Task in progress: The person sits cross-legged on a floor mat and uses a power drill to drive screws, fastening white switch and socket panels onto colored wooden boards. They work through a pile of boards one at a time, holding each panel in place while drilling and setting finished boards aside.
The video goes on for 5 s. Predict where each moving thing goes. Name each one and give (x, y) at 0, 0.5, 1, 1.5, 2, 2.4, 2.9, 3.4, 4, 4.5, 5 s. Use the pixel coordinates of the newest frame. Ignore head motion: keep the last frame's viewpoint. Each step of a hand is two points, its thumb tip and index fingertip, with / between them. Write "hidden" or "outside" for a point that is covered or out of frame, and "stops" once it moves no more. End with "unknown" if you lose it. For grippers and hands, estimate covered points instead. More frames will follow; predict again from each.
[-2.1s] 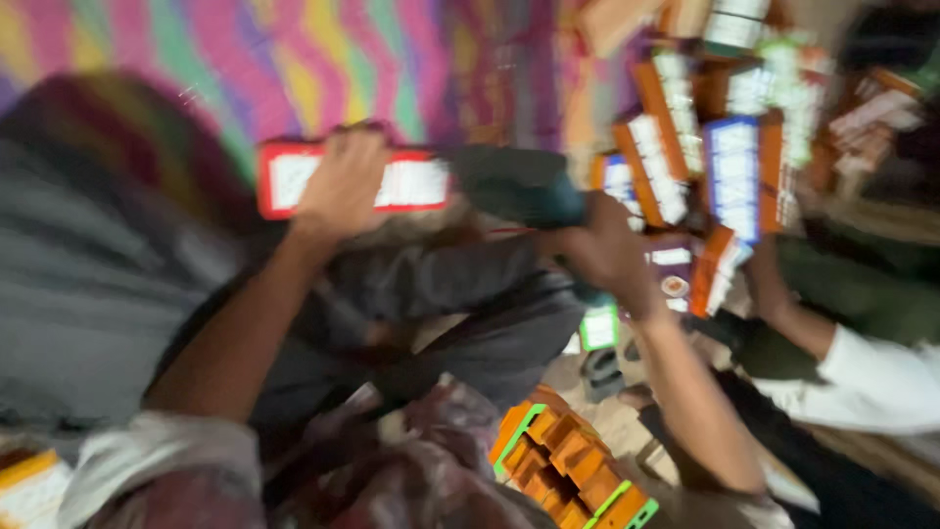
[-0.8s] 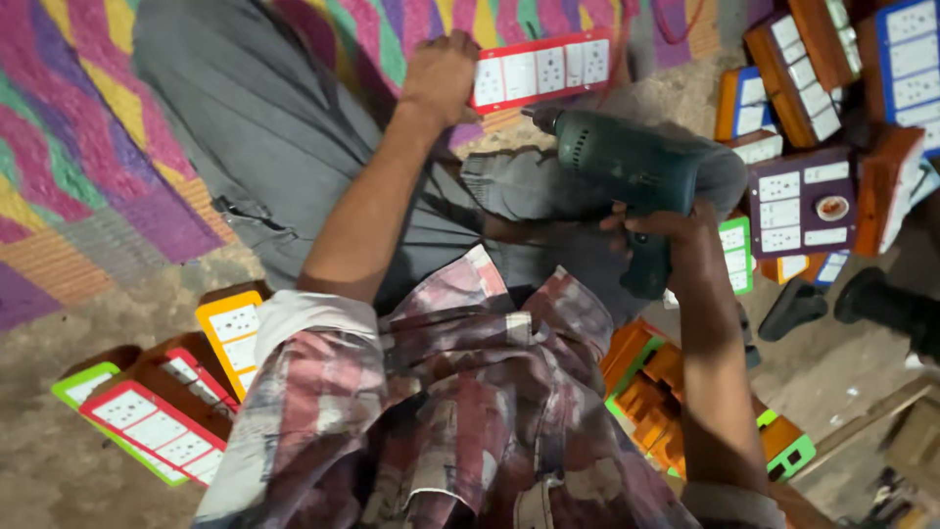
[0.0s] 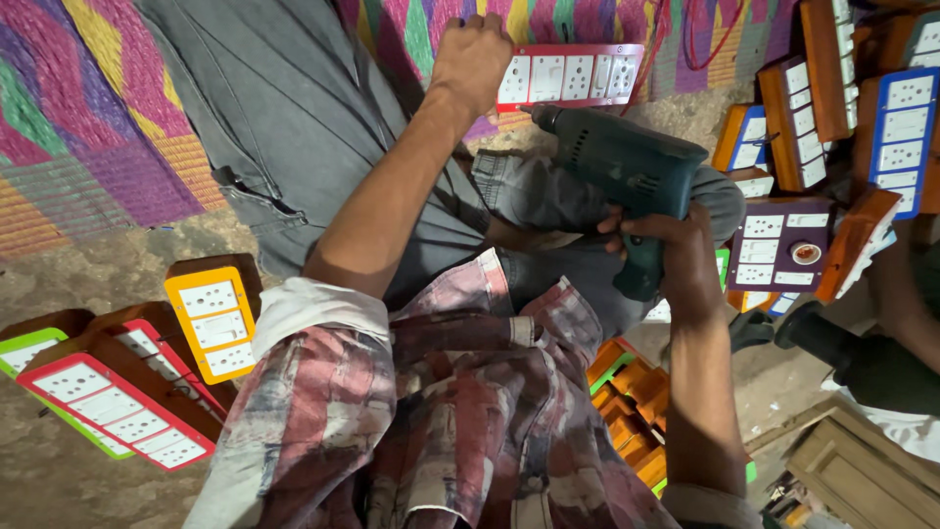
teal power drill: (629, 165) (623, 164) (614, 160) (624, 165) (654, 103) (645, 82) (637, 75) (630, 60) (637, 183) (574, 157) (596, 156)
red-framed wooden switchboard: (558, 76) (557, 80) (559, 83) (559, 78) (539, 85) (534, 87) (533, 85) (528, 85) (558, 70) outside (180, 190)
left hand: (487, 105)/(492, 50) (484, 90)/(491, 50) (482, 89)/(492, 62) (486, 104)/(494, 56) (492, 71)/(496, 59) (497, 63)/(499, 59) (492, 70)/(498, 62) (485, 73)/(495, 55) (489, 97)/(504, 44) (443, 7)/outside outside
right hand: (637, 223)/(618, 207) (631, 220)/(616, 222) (627, 216)/(622, 222) (634, 220)/(614, 207) (662, 167)/(646, 159) (658, 151)/(640, 142) (661, 145)/(656, 143) (661, 128)/(672, 130) (636, 243)/(627, 232) (567, 198)/(565, 202) (594, 189)/(578, 191)

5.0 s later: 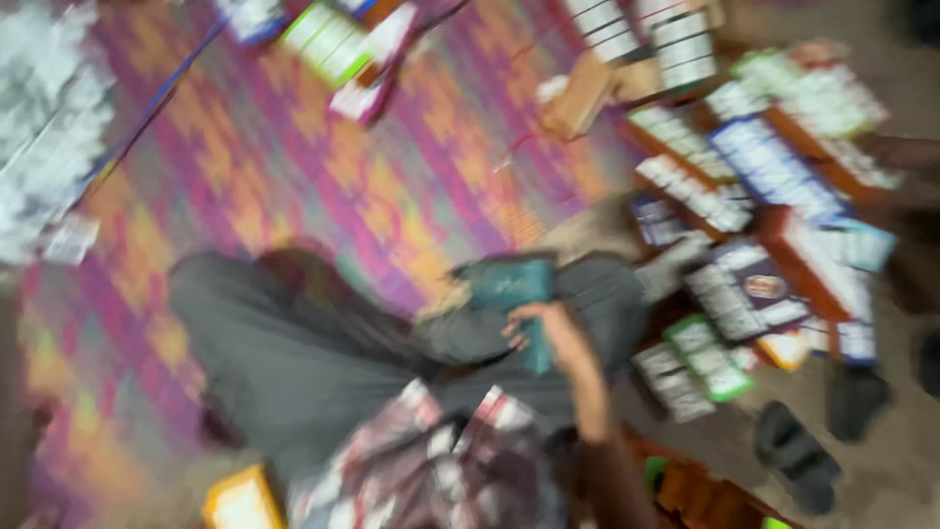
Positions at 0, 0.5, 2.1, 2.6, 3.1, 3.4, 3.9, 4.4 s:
teal power drill: (511, 288) (513, 273) (509, 288) (504, 284) (500, 228) (497, 194) (503, 196) (500, 206)
red-framed wooden switchboard: (190, 424) outside outside stops
left hand: outside/(7, 463) outside (238, 504)/(210, 501) (230, 512)/(199, 506) outside outside (360, 275)/(332, 249) (387, 264)/(377, 259)
right hand: (521, 312)/(513, 319) (538, 294)/(530, 299) (520, 314)/(513, 317) (517, 309)/(509, 308) unknown

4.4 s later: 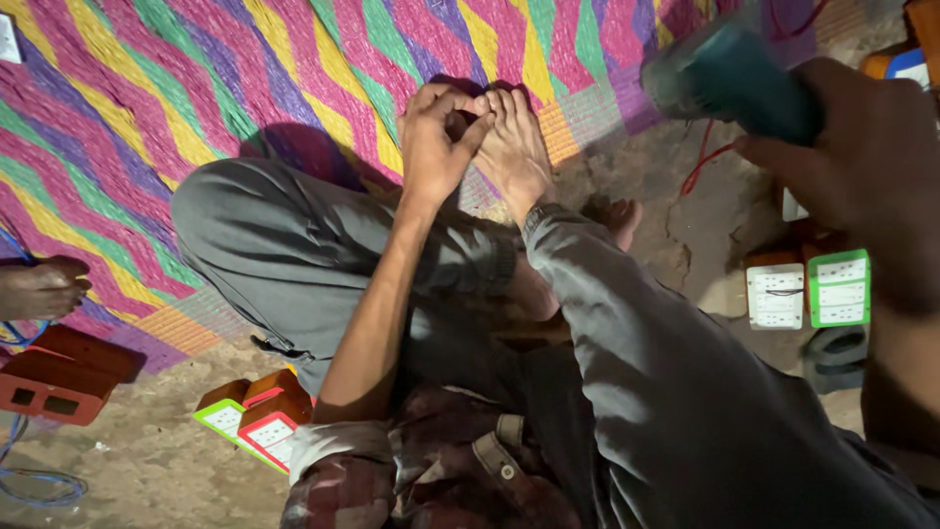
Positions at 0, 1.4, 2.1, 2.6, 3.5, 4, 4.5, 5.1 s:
teal power drill: (723, 81) (740, 85) (725, 101) (732, 95) (742, 98) (756, 97) stops
left hand: (490, 120)/(475, 108) (475, 103)/(472, 98) (508, 100)/(483, 85) (499, 92)/(489, 87) (511, 106)/(476, 76) (491, 101)/(485, 87) stops
right hand: (741, 155)/(782, 113) (753, 166)/(789, 135) (738, 178)/(783, 135) (745, 178)/(773, 152) (756, 186)/(783, 156) (765, 176)/(790, 149) (769, 164)/(801, 145) (761, 177)/(780, 151)

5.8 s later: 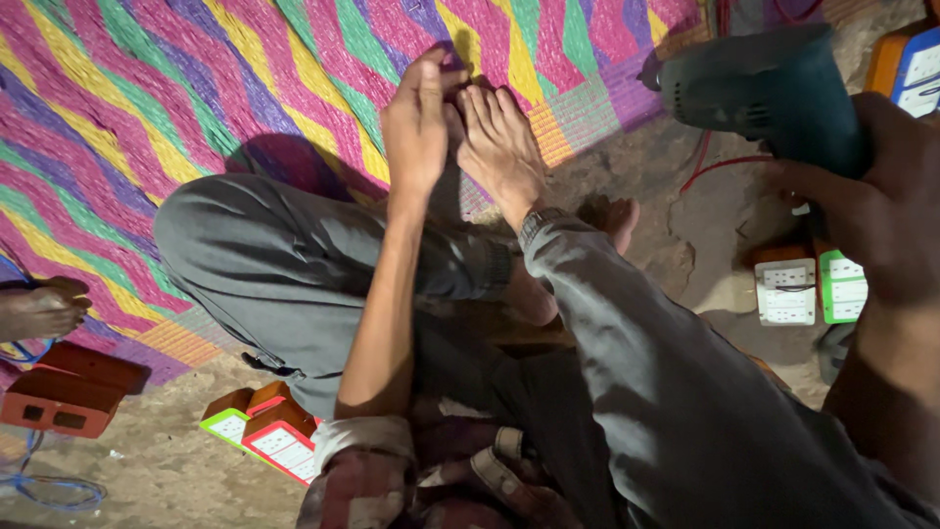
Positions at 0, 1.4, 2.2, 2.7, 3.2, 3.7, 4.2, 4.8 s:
left hand: (442, 70)/(440, 53) (318, 35)/outside (490, 134)/(474, 94) (485, 120)/(479, 95) (479, 107)/(478, 101) (482, 106)/(483, 102) (484, 113)/(483, 103) (499, 105)/(480, 82)
right hand: (772, 170)/(790, 162) (768, 169)/(796, 134) (767, 168)/(795, 133) (769, 168)/(800, 130) (771, 165)/(805, 135) (761, 161)/(800, 127) (756, 167)/(800, 137) (765, 171)/(803, 139)

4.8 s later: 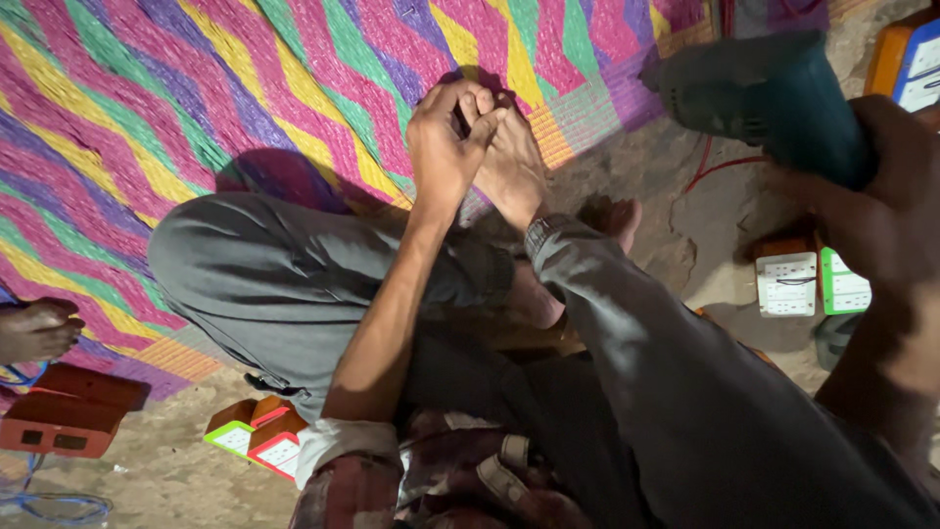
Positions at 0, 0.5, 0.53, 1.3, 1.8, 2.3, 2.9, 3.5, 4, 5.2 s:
left hand: (498, 109)/(478, 87) (479, 108)/(476, 82) (479, 109)/(477, 85) (479, 104)/(481, 88) (489, 100)/(484, 91) (477, 95)/(475, 91) (476, 99)/(481, 101) (479, 110)/(478, 103) (505, 164)/(437, 69) (420, 77)/(405, 68)
right hand: (772, 176)/(811, 141) (768, 174)/(816, 147) (768, 174)/(814, 147) (774, 172)/(815, 142) (778, 170)/(816, 132) (773, 171)/(813, 134) (771, 169)/(812, 142) (768, 169)/(808, 136) (773, 174)/(805, 145) (750, 178)/(781, 125)

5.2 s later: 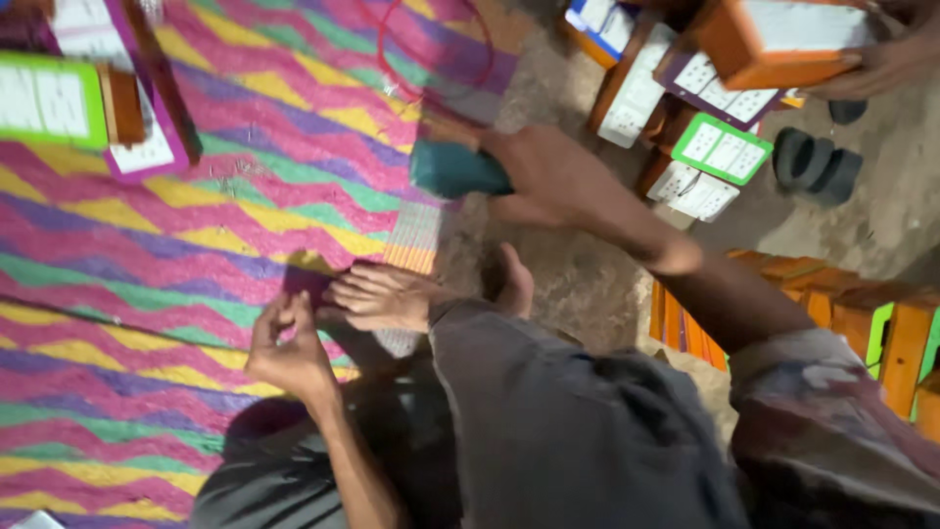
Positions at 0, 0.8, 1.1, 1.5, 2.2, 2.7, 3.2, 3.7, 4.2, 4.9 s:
teal power drill: (458, 166) (452, 163) (473, 190) (424, 159) (443, 155) (485, 202) (505, 159) (509, 126) (511, 136) (484, 157)
orange-framed wooden switchboard: (786, 40) (786, 40) (786, 40) (786, 40) (728, 77) (285, 180) (274, 215) (281, 220) (270, 217) (314, 232)
left hand: (293, 299)/(284, 300) (590, 166)/(576, 86) (703, 153)/(705, 19) (734, 91)/outside (689, 129)/(677, 31) (308, 257)/(211, 222) (292, 298)/(224, 275) (297, 295)/(221, 272) (317, 248)/(226, 218) (354, 241)/(295, 188)
right hand: (496, 202)/(490, 159) (481, 205)/(486, 191) (480, 219)/(476, 188) (451, 206)/(459, 173) (479, 219)/(479, 172) (529, 239)/(515, 195) (541, 203)/(544, 186) (520, 158)/(541, 138) (545, 180)/(538, 169) (529, 214)/(509, 200)

